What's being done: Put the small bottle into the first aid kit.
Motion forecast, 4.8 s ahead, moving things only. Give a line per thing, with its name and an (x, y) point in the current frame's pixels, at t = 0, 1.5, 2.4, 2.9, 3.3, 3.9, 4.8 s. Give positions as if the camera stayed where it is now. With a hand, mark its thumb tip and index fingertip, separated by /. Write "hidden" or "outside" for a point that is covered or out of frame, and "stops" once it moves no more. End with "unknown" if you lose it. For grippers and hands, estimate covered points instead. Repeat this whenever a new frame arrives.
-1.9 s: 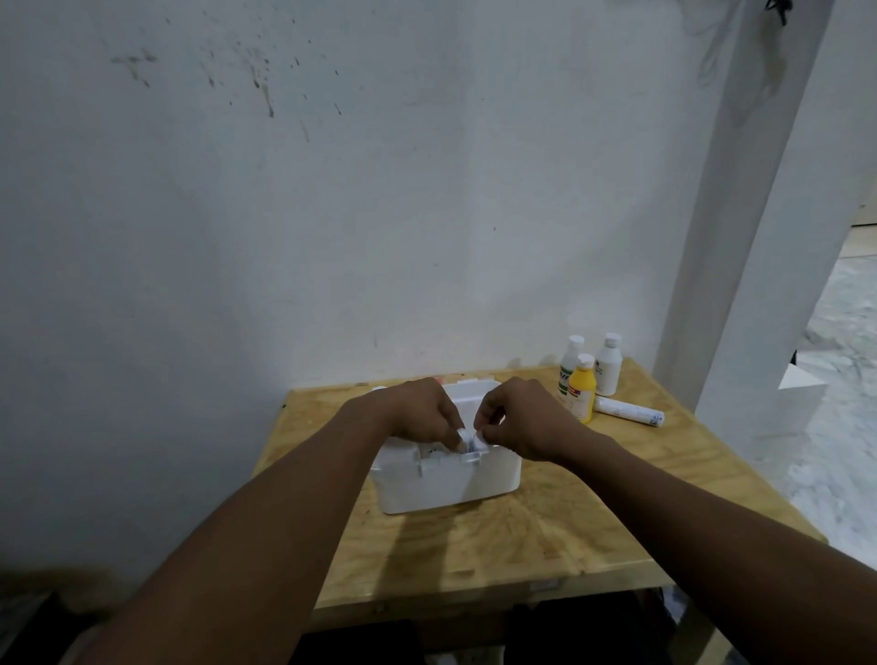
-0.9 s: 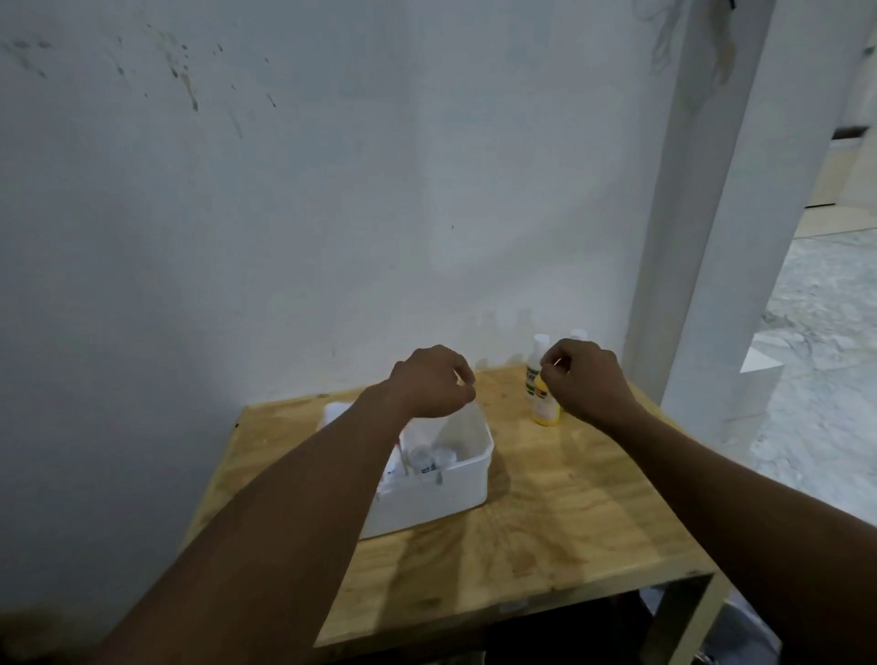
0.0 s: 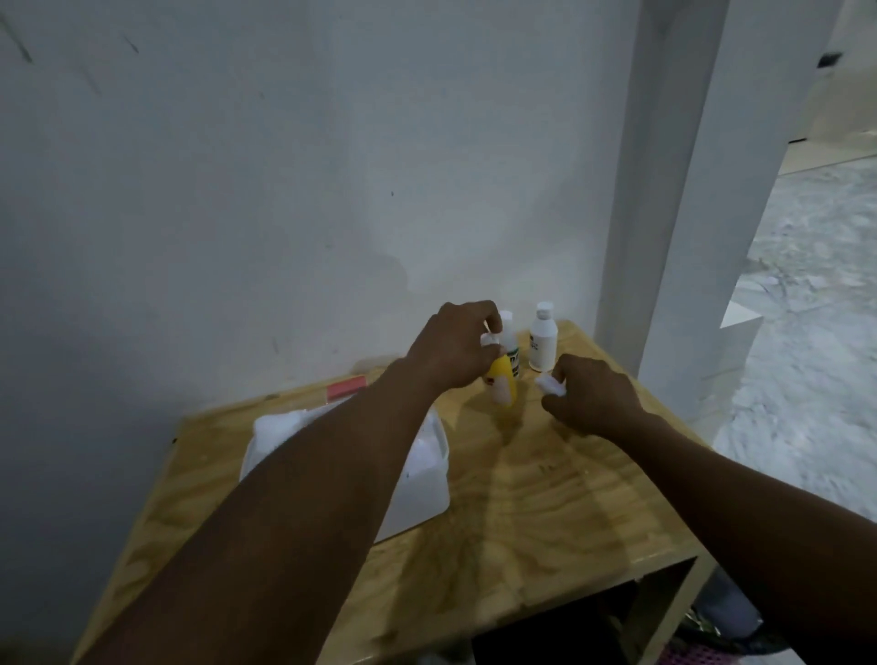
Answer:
white tube: (559, 389) (426, 456) stops
small yellow bottle: (499, 372) (399, 444) stops
white bottle with green label: (508, 347) (508, 347) (506, 348) (470, 334) (362, 351) (364, 424) (365, 443)
small white bottle: (543, 339) (543, 339) (539, 336) (513, 323) (397, 327) (391, 404) (390, 412)
left hand: (502, 349)/(495, 335) (407, 402)/(401, 406) (508, 339)/(512, 302) (470, 311)/(459, 297) (364, 318)/(348, 307) (373, 414)/(359, 397) (334, 382)/(329, 391)
right hand: (543, 389)/(558, 377) (431, 411)/(423, 417) (537, 325)/(540, 301) (519, 293)/(519, 289) (408, 288)/(410, 275) (392, 396)/(387, 380) (390, 364)/(397, 363)

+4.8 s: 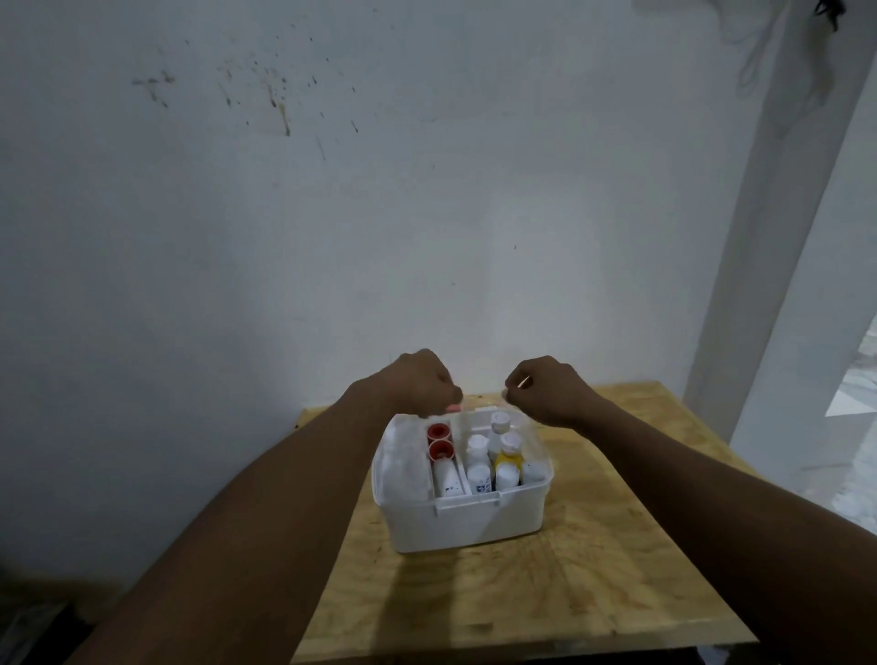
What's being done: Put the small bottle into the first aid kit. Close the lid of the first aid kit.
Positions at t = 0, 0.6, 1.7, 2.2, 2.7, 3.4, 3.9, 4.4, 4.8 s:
first aid kit with clear lid and red latch: (462, 488) (467, 488) (464, 481) (461, 485) (460, 485) (462, 482) (479, 468) (498, 425) (496, 420)
left hand: (458, 395)/(449, 404) (394, 381)/(383, 421) (378, 377)/(374, 426) (433, 428)/(408, 402) (441, 435)/(412, 400) (390, 419)/(379, 414) (412, 424)/(409, 412) (442, 382)/(438, 374) (466, 402)/(451, 359)
right hand: (505, 389)/(508, 390) (496, 374)/(508, 401) (517, 387)/(528, 394) (477, 437)/(482, 411) (465, 516)/(472, 410) (503, 413)/(522, 393) (528, 407)/(542, 386) (540, 373)/(550, 357) (518, 408)/(530, 361)

